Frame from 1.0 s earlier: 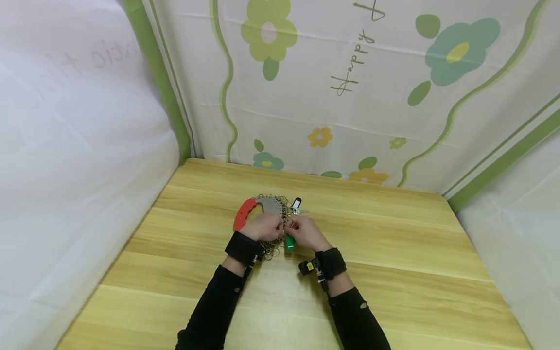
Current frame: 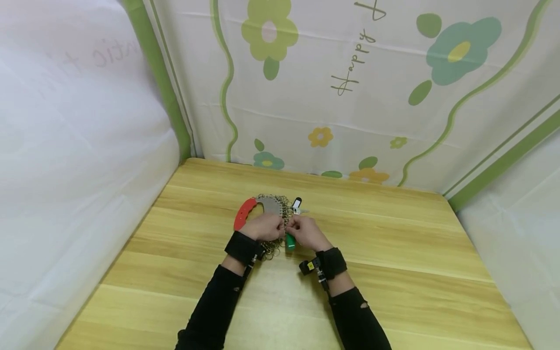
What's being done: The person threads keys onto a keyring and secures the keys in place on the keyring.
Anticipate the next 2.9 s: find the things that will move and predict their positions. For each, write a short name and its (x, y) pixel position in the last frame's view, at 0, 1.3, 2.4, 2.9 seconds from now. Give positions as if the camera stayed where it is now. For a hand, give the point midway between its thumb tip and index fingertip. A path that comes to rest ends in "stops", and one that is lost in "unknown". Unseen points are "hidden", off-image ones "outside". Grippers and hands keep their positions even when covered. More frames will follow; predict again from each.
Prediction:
key with green tag: (291, 241) (291, 243) (298, 251) (298, 255)
right hand: (286, 232) (284, 234) (289, 245) (290, 249)

